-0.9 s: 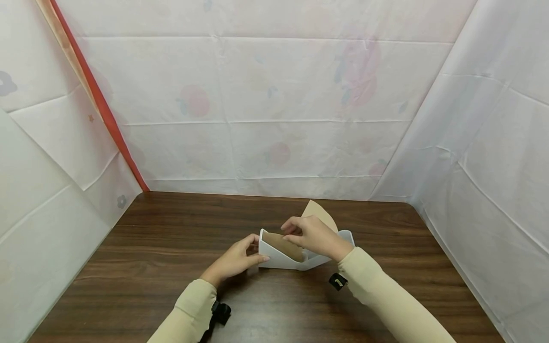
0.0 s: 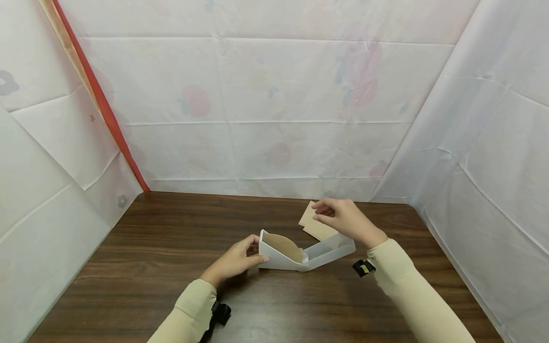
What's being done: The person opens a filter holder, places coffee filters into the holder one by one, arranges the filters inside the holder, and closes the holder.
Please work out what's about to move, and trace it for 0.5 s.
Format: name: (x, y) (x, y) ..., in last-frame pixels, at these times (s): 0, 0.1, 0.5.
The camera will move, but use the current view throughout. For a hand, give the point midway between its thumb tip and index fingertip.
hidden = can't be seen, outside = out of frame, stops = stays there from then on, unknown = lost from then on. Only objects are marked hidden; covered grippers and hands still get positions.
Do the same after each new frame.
right hand: (306, 214) (309, 213) (316, 209)

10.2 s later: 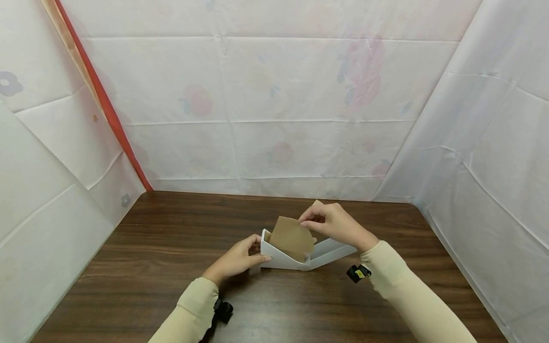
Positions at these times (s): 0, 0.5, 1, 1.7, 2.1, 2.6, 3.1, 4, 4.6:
right hand: (294, 226) (288, 233) (284, 236) (281, 241) (280, 242) (279, 243) (279, 242) (295, 228) (313, 215)

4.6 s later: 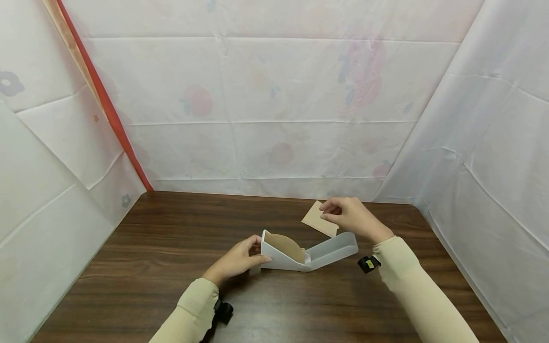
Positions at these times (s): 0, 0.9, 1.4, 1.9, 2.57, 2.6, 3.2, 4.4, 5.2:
right hand: (314, 215) (324, 215) (324, 216) (321, 216) (322, 211) (322, 211) (322, 214) (324, 217) (328, 211)

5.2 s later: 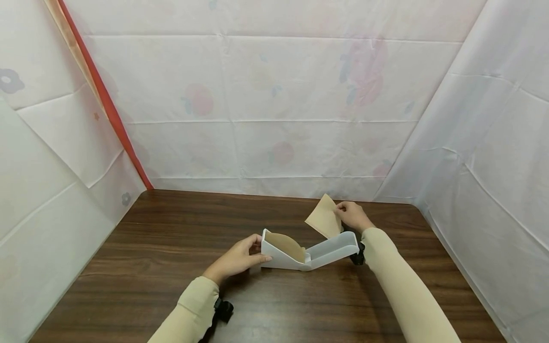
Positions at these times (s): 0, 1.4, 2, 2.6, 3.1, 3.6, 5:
brown paper coffee filter: (325, 217) (321, 214) (318, 212) (314, 209) (312, 211) (307, 217) (290, 237)
right hand: (328, 210) (324, 206) (321, 203) (318, 202) (316, 203) (311, 206) (288, 225)

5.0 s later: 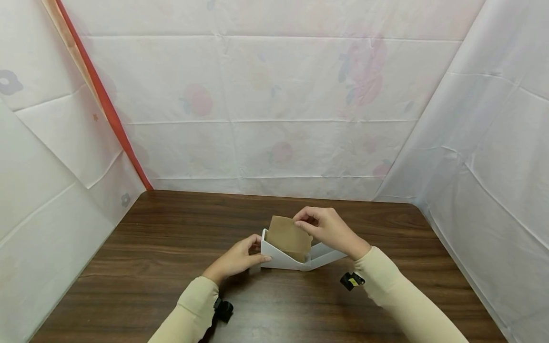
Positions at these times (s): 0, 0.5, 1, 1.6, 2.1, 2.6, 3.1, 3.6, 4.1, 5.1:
brown paper coffee filter: (289, 237) (287, 242) (286, 245) stops
right hand: (287, 226) (285, 231) (282, 237) (280, 242) (280, 244) (280, 243) (285, 239) (299, 234) (314, 235) (335, 244)

